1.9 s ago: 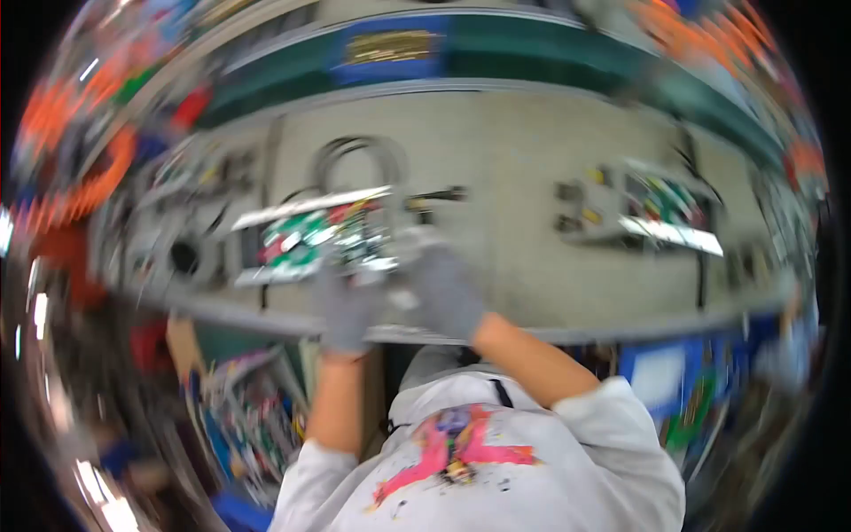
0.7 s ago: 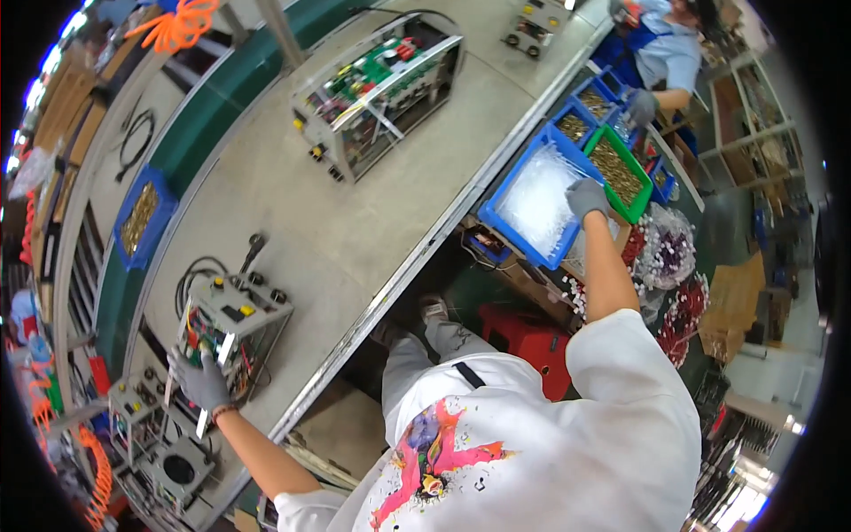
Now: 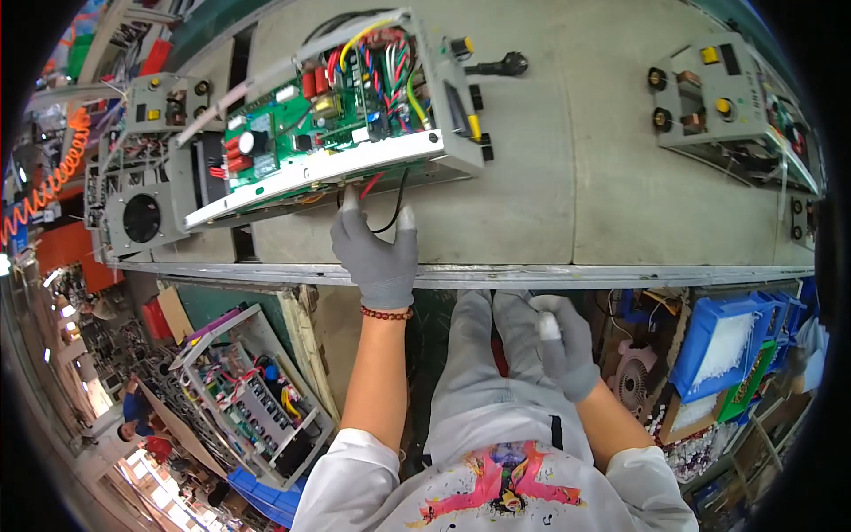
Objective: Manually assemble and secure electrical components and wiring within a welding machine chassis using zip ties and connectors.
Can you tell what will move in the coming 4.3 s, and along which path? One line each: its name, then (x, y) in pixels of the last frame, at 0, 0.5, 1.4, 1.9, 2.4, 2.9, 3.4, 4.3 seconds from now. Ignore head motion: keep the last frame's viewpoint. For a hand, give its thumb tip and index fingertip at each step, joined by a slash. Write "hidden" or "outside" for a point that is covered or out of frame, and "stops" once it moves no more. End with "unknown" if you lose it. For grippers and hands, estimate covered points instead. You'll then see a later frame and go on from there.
open welding machine chassis with green circuit board: (332, 126) (332, 126) (299, 144) (300, 154) (283, 156) (269, 158) (269, 159) (247, 134)
white zip tie: hidden hidden (521, 184) (457, 150) (388, 111) hidden hidden (318, 135)
left hand: (405, 216)/(361, 194) (389, 217)/(385, 202) (381, 122)/(310, 65) (355, 108)/(313, 87) (355, 136)/(327, 93) (324, 142)/(343, 96) (332, 110)/(337, 92) (303, 114)/(313, 101)
right hand: (546, 318)/(542, 311) (497, 277)/(494, 271) (540, 209)/(540, 210) (513, 179)/(511, 166) (418, 139)/(426, 137) (392, 127)/(402, 121) (388, 104)/(394, 89) (354, 116)/(349, 112)

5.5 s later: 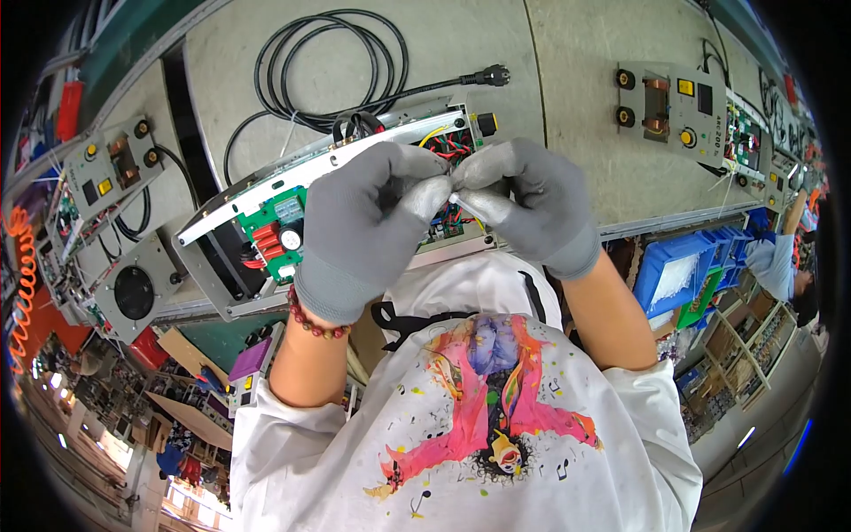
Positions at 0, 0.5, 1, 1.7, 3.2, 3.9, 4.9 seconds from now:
open welding machine chassis with green circuit board: (339, 209) (339, 209) (338, 206) (375, 202) (328, 200) (340, 206) (345, 217)
white zip tie: (452, 196) (462, 203) (454, 227) (479, 237) (492, 228) (505, 239) (500, 240)
white zip tie: hidden hidden hidden hidden (449, 20) (394, 81) (390, 92)
left hand: (440, 194)/(431, 169) (445, 235)/(462, 202) (439, 217)/(450, 191) (421, 197)/(409, 179) (389, 172)/(386, 155) (384, 190)/(390, 163) (403, 203)/(422, 170)
right hand: (472, 202)/(472, 186) (472, 227)/(487, 222) (477, 279)/(489, 280) (558, 257)/(556, 248) (440, 27)/(437, 40) (408, 97)/(417, 104) (405, 127)/(411, 114)

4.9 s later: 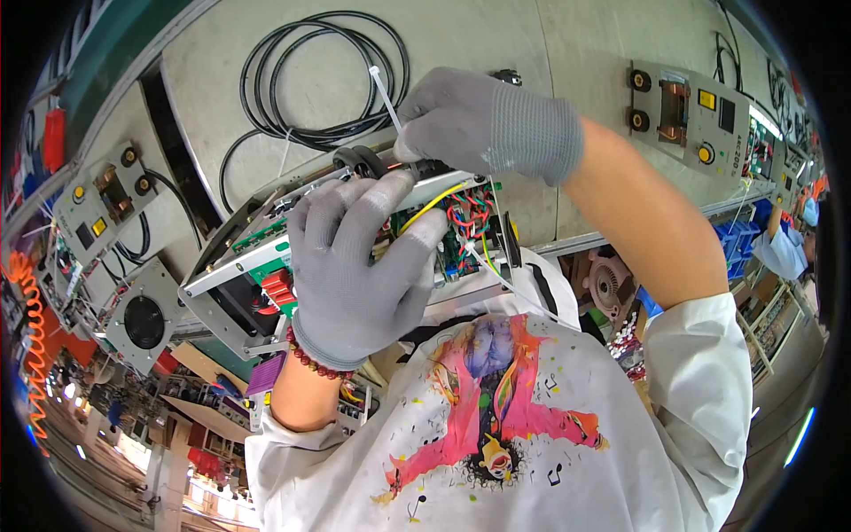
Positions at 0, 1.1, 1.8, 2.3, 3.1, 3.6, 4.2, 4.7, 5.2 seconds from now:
white zip tie: (392, 117) (376, 187) (369, 185) (376, 183) (386, 181) (344, 177) (381, 190) stops
left hand: (415, 251)/(435, 222) (393, 209)/(319, 163) (384, 196)/(328, 153) (379, 196)/(364, 166) (402, 201)/(390, 176) (399, 192)/(385, 165) (344, 331)/(326, 320) (418, 276)/(374, 268) (358, 303)/(339, 290)
right hand: (412, 159)/(416, 139) (409, 176)/(400, 159) (420, 184)/(413, 171) (375, 163)/(399, 144) (386, 149)/(389, 141) (382, 197)/(370, 186) (684, 273)/(684, 276) (693, 268)/(695, 269) (700, 264)/(700, 268)

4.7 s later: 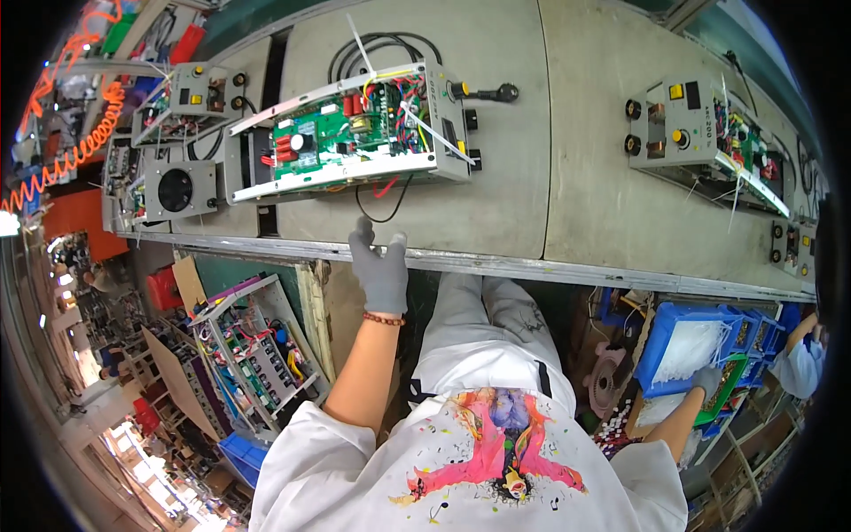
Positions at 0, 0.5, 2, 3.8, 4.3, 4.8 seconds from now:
open welding machine chassis with green circuit board: (348, 137) (348, 137) (348, 137) (359, 113) (367, 113) (369, 109)
coiled black power cord: (383, 56) (383, 56) (556, 73) (570, 110) stops
white zip tie: (440, 137) (440, 137) (440, 137) (220, 147) (222, 142) (218, 154)
white zip tie: (360, 47) (360, 47) (360, 47) (272, 202) (269, 213) (263, 218)
white zip tie: hidden hidden (589, 97) (585, 171) (512, 234) (494, 242)
left hand: (398, 236)/(365, 219) (339, 246)/(331, 234) (165, 171)/(166, 161) (251, 164)/(256, 153) (252, 151)/(247, 154) (247, 146)/(236, 146)
right hand: (706, 372)/(709, 375) (715, 369)/(714, 377) (568, 99)/(585, 101) (569, 163)/(566, 150) (506, 236)/(493, 232) (486, 247)/(475, 244)

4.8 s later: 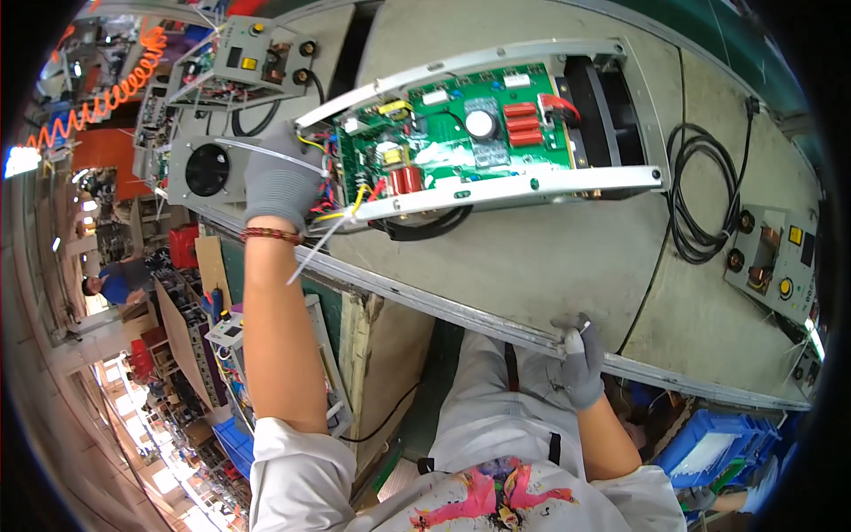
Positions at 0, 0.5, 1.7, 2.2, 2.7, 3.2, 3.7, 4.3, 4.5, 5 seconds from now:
open welding machine chassis with green circuit board: (479, 133) (466, 143) (466, 143) (466, 143) (466, 143) (470, 136) (477, 151) (458, 147) stops
white zip tie: (270, 154) (304, 147) (304, 147) (304, 147) (304, 147) (264, 145) (265, 149) stops
white zip tie: (319, 246) (297, 260) (297, 260) (297, 260) (297, 260) (360, 131) (359, 185) (360, 241) stops
white zip tie: (581, 330) (582, 296) (524, 221) (541, 217) (526, 210) (539, 223) (532, 220) (471, 233) (469, 231) (531, 308)
left hand: (311, 144)/(295, 138) (419, 278)/(381, 249) (415, 240)/(413, 222) (412, 233)/(397, 218) (409, 235)/(391, 220) (391, 220)/(414, 150) (392, 205)/(432, 157) (326, 271)/(273, 227) (373, 300)/(349, 258) (403, 263)/(401, 238)
right hand: (573, 334)/(559, 325) (577, 310)/(573, 308) (513, 226)/(529, 198) (524, 209)/(535, 190) (512, 207)/(525, 188) (515, 213)/(533, 198) (506, 212)/(520, 195) (442, 224)/(449, 208) (443, 223)/(450, 209) (505, 281)/(515, 268)

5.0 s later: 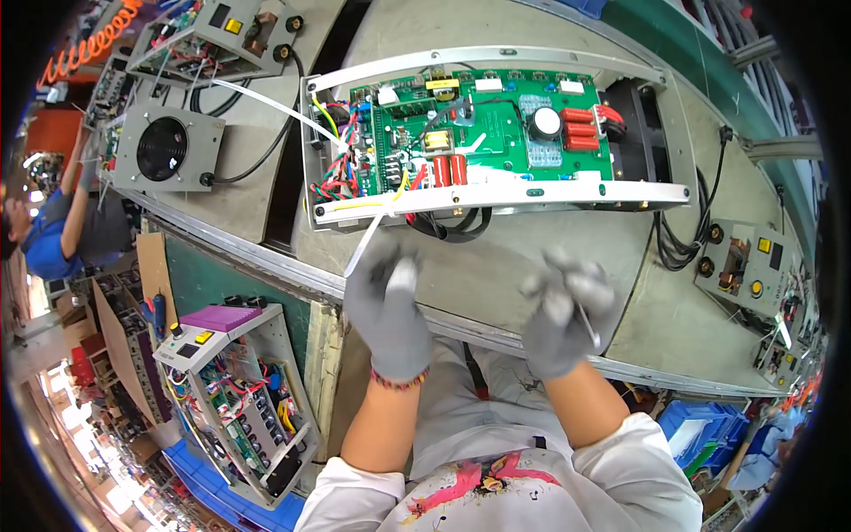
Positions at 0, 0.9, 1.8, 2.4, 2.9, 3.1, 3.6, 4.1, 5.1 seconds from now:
open welding machine chassis with green circuit board: (492, 140) (492, 140) (483, 154) (477, 161) (475, 159) (472, 161) (468, 149) (452, 148) (485, 152)
white zip tie: (279, 106) (279, 106) (274, 110) (274, 125) (272, 118) (273, 120) (340, 128) (319, 122) (275, 113)
white zip tie: (366, 239) (366, 239) (404, 280) (402, 304) (403, 294) (404, 298) (440, 278) (462, 242) (400, 290)
white zip tie: (582, 314) (471, 362) hidden hidden hidden hidden hidden hidden hidden
left hand: (414, 268)/(413, 239) (457, 372)/(468, 355) (391, 263)/(390, 256) (416, 273)/(412, 264) (425, 271)/(407, 260) (419, 275)/(398, 262) (435, 272)/(424, 260) (493, 241)/(473, 224) (454, 266)/(437, 248)
right hand: (551, 288)/(566, 274) (507, 359)/(492, 345) (564, 251)/(568, 200) (495, 229)/(451, 172) (494, 235)/(463, 185) (494, 235)/(475, 193) (510, 206)/(459, 173) (489, 198)/(462, 154) (496, 236)/(484, 269)

